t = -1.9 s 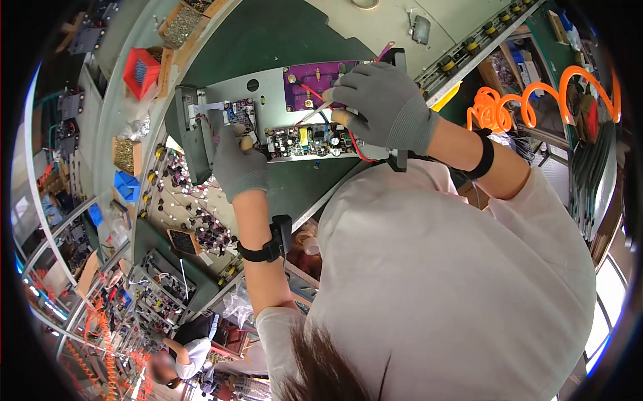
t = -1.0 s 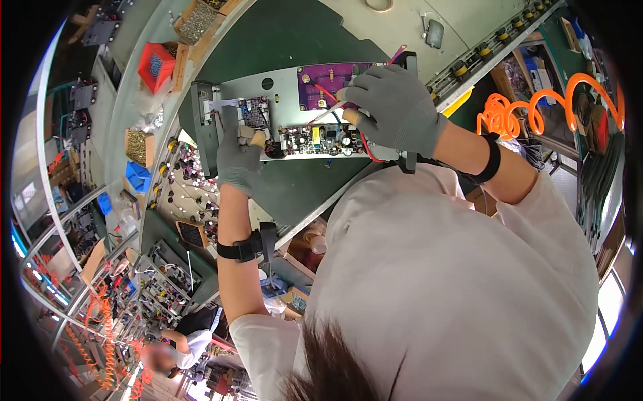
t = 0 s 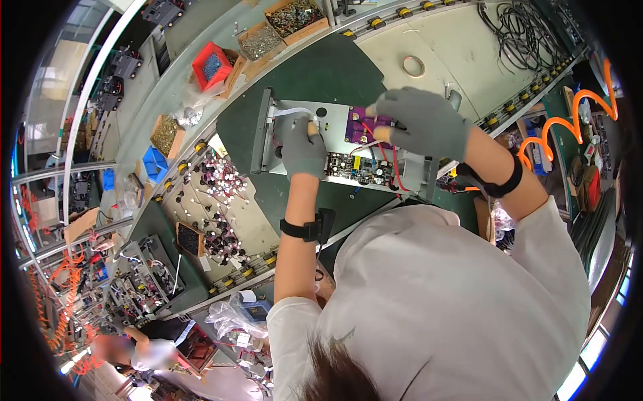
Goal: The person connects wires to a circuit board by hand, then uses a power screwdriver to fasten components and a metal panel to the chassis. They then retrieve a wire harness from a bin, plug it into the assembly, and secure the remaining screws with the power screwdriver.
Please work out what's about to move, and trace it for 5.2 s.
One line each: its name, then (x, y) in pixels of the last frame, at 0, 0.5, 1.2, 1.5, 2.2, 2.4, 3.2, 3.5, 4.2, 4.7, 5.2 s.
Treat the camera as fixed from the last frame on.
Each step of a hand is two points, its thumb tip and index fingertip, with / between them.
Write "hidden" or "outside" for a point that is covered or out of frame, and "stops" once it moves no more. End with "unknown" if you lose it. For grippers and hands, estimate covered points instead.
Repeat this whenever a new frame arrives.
grey metal chassis with circuit boards: (347, 147) (343, 152) (343, 150) (343, 149) (346, 150) (346, 151) (344, 150) (342, 150) (334, 150) (341, 145) (336, 127)
left hand: (310, 126)/(304, 112) (288, 151)/(277, 146) (285, 164)/(281, 158) (295, 152)/(283, 147) (300, 147)/(284, 137) (296, 144)/(283, 137) (291, 130)/(284, 136) (288, 128)/(283, 136) (277, 189)/(259, 186) (287, 144)/(270, 144) (291, 124)/(288, 109)
right hand: (381, 136)/(375, 116) (310, 119)/(305, 116) (322, 107)/(315, 100) (315, 112)/(305, 113) (301, 120)/(290, 121) (301, 118)/(289, 122) (285, 118)/(293, 117) (289, 121)/(303, 120) (343, 97)/(341, 82) (415, 165)/(420, 164) (399, 176)/(406, 180)

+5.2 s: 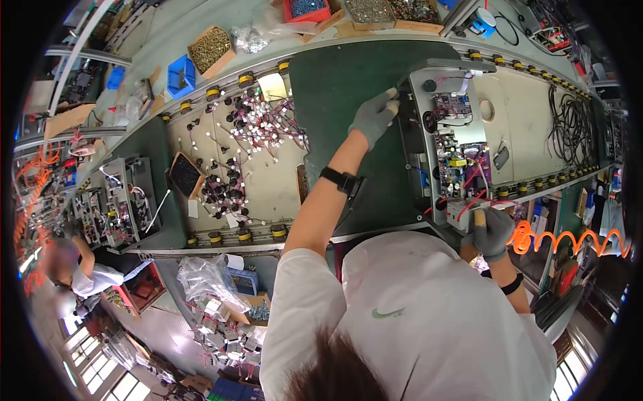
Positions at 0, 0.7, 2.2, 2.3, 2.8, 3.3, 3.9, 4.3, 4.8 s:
grey metal chassis with circuit boards: (452, 143) (509, 141) (516, 143) (517, 142) (521, 143) (525, 140) (519, 148) (504, 149) (434, 143)
dark green work pallet: (380, 135) (440, 126) (442, 132) (443, 131) (452, 125) (455, 121) (450, 123) (439, 129) (401, 126)
red and blue wire harness with white plugs: hidden hidden hidden hidden hidden hidden hidden (357, 144) (415, 181)
left hand: (394, 110)/(392, 93) (277, 143)/(272, 134) (316, 130)/(314, 123) (310, 122)/(304, 116) (307, 120)/(300, 117) (262, 129)/(257, 129) (233, 109)/(244, 114) (354, 134)/(366, 151) (415, 175)/(418, 180)
right hand: (480, 213)/(482, 219) (544, 198)/(543, 193) (554, 198)/(551, 193) (554, 197)/(551, 193) (549, 193)/(544, 203) (545, 189)/(540, 204) (520, 204)/(520, 212) (499, 222)/(498, 222) (437, 244)/(431, 228)

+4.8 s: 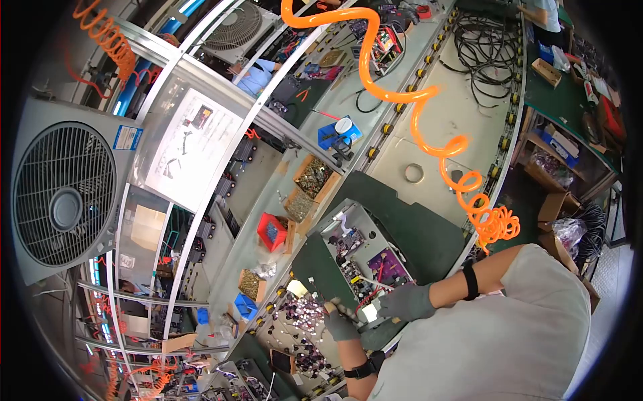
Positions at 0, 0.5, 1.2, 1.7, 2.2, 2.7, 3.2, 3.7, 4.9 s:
grey metal chassis with circuit boards: (365, 261) (357, 273) (363, 261) (363, 261) (363, 261) (363, 261) (363, 261) (370, 262) (356, 273)
dark green work pallet: (377, 251) (367, 260) (366, 269) (366, 269) (366, 269) (366, 269) (366, 269) (366, 269) (349, 285)
red and blue wire harness with white plugs: (332, 304) (346, 307) (374, 293) (369, 307) (321, 311) (325, 308) (336, 302) (371, 315) (369, 289)
red and black wire harness with white plugs: hidden hidden hidden (358, 285) (339, 280) (344, 310) (346, 302) hidden hidden
left hand: (326, 302)/(337, 301) (350, 306)/(349, 304) (382, 294)/(378, 292) (374, 310)/(374, 305) (329, 314)/(337, 305) (338, 311)/(340, 304) (349, 305)/(349, 302) (383, 319)/(380, 311) (320, 354)/(321, 357)
right hand: (395, 318)/(381, 313) (382, 333)/(374, 328) (413, 304)/(400, 297) (356, 291)/(351, 292) (343, 285)/(350, 294) (350, 314)/(358, 311) (354, 300)/(350, 295) (338, 235)/(335, 235) (370, 292)/(374, 286)

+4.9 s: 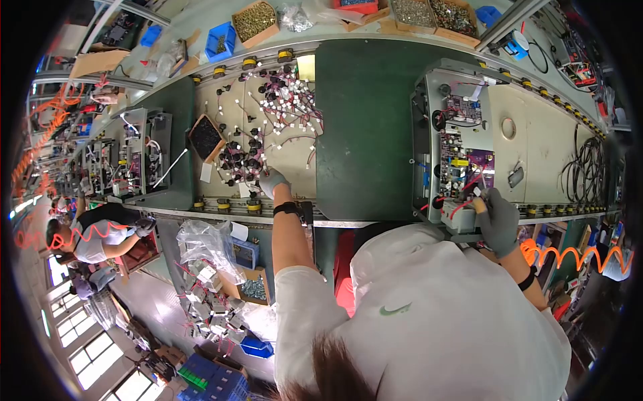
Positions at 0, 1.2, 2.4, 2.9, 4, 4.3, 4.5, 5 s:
grey metal chassis with circuit boards: (457, 150) (463, 153) (479, 149) (479, 149) (479, 149) (479, 149) (479, 149) (486, 158)
dark green work pallet: (392, 130) (407, 137) (502, 160) stops
wire harness with black ring and white plugs: (259, 178) (241, 140) (514, 208) (520, 213) (502, 214) (490, 171) (478, 141) (441, 73)
left hand: (270, 168)/(265, 171) (253, 133)/(243, 132) (489, 204)/(507, 178) (505, 213)/(503, 193) (494, 212)/(488, 197) (501, 215)/(495, 207) (491, 171)/(487, 165) (444, 88)/(438, 70)
right hand: (477, 200)/(483, 198) (482, 208)/(486, 205) (509, 230)/(498, 226) (529, 239)/(514, 231) (524, 206)/(520, 200) (555, 195)/(532, 218) (547, 190)/(529, 193) (501, 218)/(503, 207)

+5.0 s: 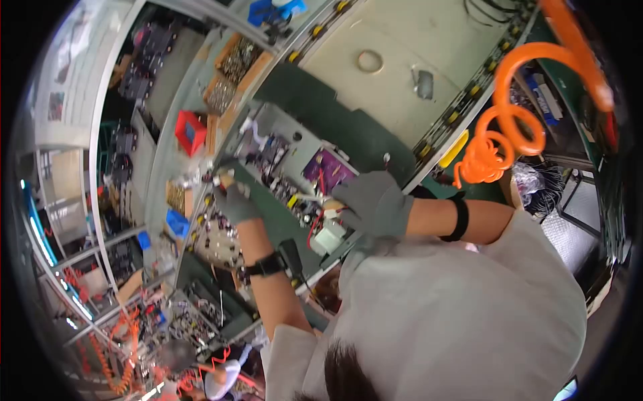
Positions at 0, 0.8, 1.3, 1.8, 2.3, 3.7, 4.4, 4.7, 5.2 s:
red and blue wire harness with white plugs: hidden hidden hidden hidden hidden (299, 221) (296, 246) (288, 268) (268, 181)
wire harness with black ring and white plugs: (218, 178) (250, 145) (253, 145) (252, 148) (255, 141) (246, 159) (246, 159) (246, 159) hidden
red and black wire harness with white plugs: hidden hidden hidden hidden hidden (294, 263) (292, 257) (285, 259) (318, 267)
left hand: (231, 180)/(219, 175) (257, 150)/(247, 145) (256, 152)/(249, 144) (255, 150)/(245, 147) (258, 145)/(248, 139) (292, 260)/(287, 236) (299, 254)/(298, 242) (293, 257)/(300, 253) (323, 270)/(316, 256)
right hand: (343, 215)/(343, 200) (346, 215)/(348, 200) (346, 214)/(350, 202) (342, 214)/(349, 202) (342, 214)/(348, 200) (302, 238)/(305, 221) (309, 255)/(302, 244) (298, 256)/(283, 260) (270, 177)/(270, 170)

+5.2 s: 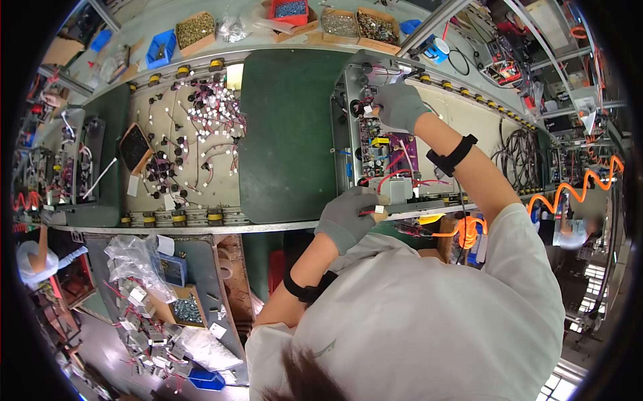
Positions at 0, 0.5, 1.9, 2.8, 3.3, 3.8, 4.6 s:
red and blue wire harness with white plugs: (370, 110) (368, 108) (387, 92) (391, 104) (400, 105) (391, 101) (389, 99)
right hand: (382, 110)/(382, 107) (376, 109)/(380, 106) (393, 102)/(390, 96) (398, 103)/(394, 95) (401, 104)/(401, 93) (397, 100)/(394, 92) (390, 100)/(395, 94)

